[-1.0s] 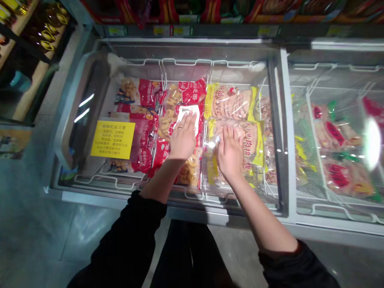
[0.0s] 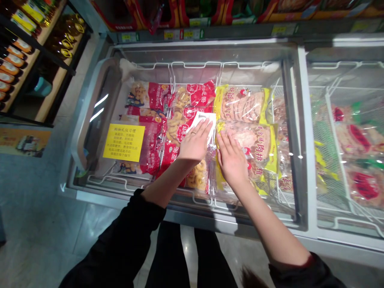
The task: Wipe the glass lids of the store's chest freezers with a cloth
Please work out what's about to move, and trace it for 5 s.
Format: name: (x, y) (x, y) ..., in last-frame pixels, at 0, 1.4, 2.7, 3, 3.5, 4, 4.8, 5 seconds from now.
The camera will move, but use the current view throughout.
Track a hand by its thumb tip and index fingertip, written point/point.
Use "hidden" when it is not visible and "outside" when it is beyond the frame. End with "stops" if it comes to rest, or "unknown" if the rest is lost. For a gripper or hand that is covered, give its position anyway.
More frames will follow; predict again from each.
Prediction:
white wiping cloth: (203, 126) (156, 122) (140, 129) (155, 120) (155, 122) (149, 129) (129, 116) (122, 123)
left hand: (202, 140)/(212, 123) (158, 134)/(164, 117) (141, 140)/(148, 126) (155, 132)/(163, 119) (155, 135)/(163, 120) (149, 141)/(156, 128) (131, 127)/(138, 112) (126, 136)/(130, 120)
right hand: (219, 150)/(216, 133) (182, 134)/(185, 117) (162, 129)/(163, 112) (161, 129)/(164, 114) (166, 130)/(169, 115) (156, 126)/(159, 111) (140, 123)/(142, 108) (139, 125)/(141, 111)

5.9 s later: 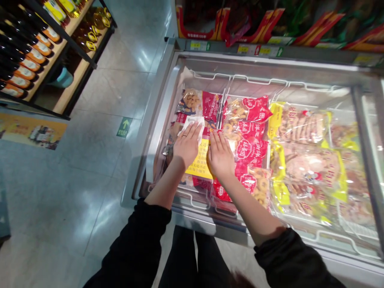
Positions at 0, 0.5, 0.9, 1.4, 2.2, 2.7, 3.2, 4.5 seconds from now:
white wiping cloth: (194, 128) (191, 129) (187, 137) (178, 132) (181, 130) (192, 127) (197, 122) (202, 131)
left hand: (195, 139)/(201, 125) (193, 141)/(199, 126) (191, 149)/(193, 134) (188, 144)/(186, 129) (170, 124)/(173, 105) (170, 124)/(174, 108) (174, 126)/(179, 112) (185, 115)/(194, 103)
right hand: (211, 147)/(209, 131) (210, 148)/(207, 131) (209, 148)/(208, 133) (209, 149)/(208, 134) (184, 143)/(186, 128) (187, 134)/(190, 122) (191, 128)/(194, 116) (196, 137)/(199, 125)

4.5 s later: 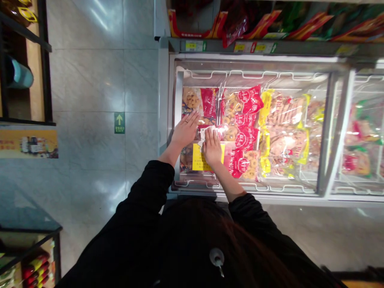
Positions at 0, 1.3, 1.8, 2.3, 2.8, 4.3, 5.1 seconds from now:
white wiping cloth: (209, 135) (210, 134) (223, 130) (230, 122) (222, 126) (241, 138) (237, 133)
left hand: (195, 128)/(200, 115) (196, 128)/(200, 115) (196, 128)/(200, 115) (197, 129)/(200, 115) (201, 135)/(205, 122) (226, 141)/(229, 127) (225, 140)/(227, 127)
right hand: (205, 142)/(205, 130) (206, 141)/(209, 129) (218, 135)/(224, 123) (224, 127)/(229, 115) (218, 133)/(219, 120) (237, 143)/(238, 131) (234, 140)/(232, 128)

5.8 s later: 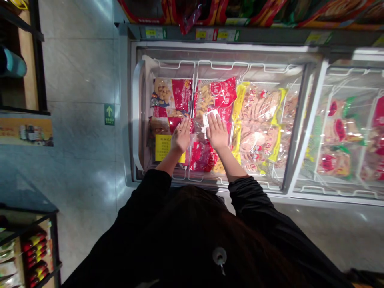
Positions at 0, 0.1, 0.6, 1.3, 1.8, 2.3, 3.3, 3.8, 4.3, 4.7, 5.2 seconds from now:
white wiping cloth: (211, 121) (217, 123) (221, 122) (230, 122) (222, 121) (216, 126) (228, 135) (238, 129) (238, 121) (235, 130) (248, 129)
left hand: (190, 133)/(191, 119) (192, 134)/(194, 120) (200, 134)/(204, 120) (203, 136)/(208, 122) (203, 135)/(207, 122) (204, 134)/(207, 123) (204, 134)/(209, 122) (205, 134)/(208, 123) (217, 133)/(219, 121) (226, 135)/(228, 121) (227, 137)/(231, 124)
right hand: (208, 128)/(208, 116) (213, 130)/(215, 117) (217, 129)/(218, 117) (226, 128)/(228, 116) (218, 129)/(219, 116) (213, 134)/(211, 121) (225, 140)/(228, 129) (231, 133)/(238, 121) (234, 127)/(236, 114) (230, 138)/(229, 125) (244, 134)/(247, 121)

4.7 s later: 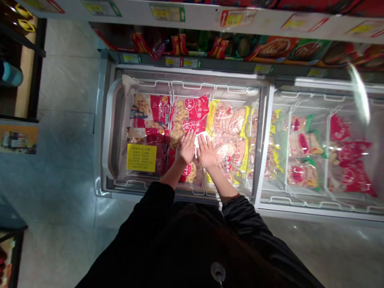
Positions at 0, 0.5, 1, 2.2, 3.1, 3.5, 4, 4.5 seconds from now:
white wiping cloth: (202, 142) (214, 140) (222, 139) (230, 140) (221, 136) (229, 140) (237, 138) (241, 134)
left hand: (194, 146)/(196, 133) (193, 148)/(197, 136) (198, 147)/(201, 134) (206, 147)/(210, 135) (217, 144)/(221, 132) (222, 145)/(225, 133) (226, 146)/(231, 132) (228, 146)/(231, 135)
right hand: (198, 148)/(198, 137) (210, 145)/(213, 133) (219, 143)/(222, 132) (225, 145)/(229, 134) (215, 144)/(214, 133) (225, 147)/(226, 135) (233, 144)/(234, 132) (236, 140)/(239, 128)

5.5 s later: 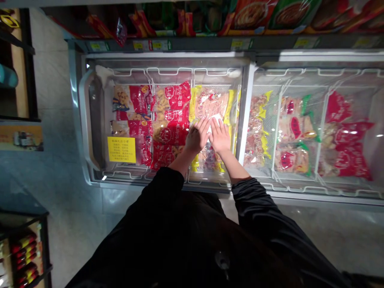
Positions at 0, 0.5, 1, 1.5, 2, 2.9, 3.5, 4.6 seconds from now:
white wiping cloth: (215, 125) (221, 129) (222, 130) (228, 131) (237, 132) (235, 108) (222, 107) (237, 109)
left hand: (207, 135)/(212, 119) (217, 136)/(225, 123) (213, 137)/(222, 123) (216, 136)/(225, 125) (221, 136)/(229, 125) (215, 132)/(222, 120) (208, 127)/(211, 114) (237, 120)/(246, 107)
right hand: (211, 132)/(212, 120) (214, 136)/(215, 125) (215, 137)/(219, 126) (222, 137)/(227, 126) (231, 136)/(237, 126) (229, 115)/(234, 103) (220, 113)/(222, 101) (244, 121)/(250, 106)

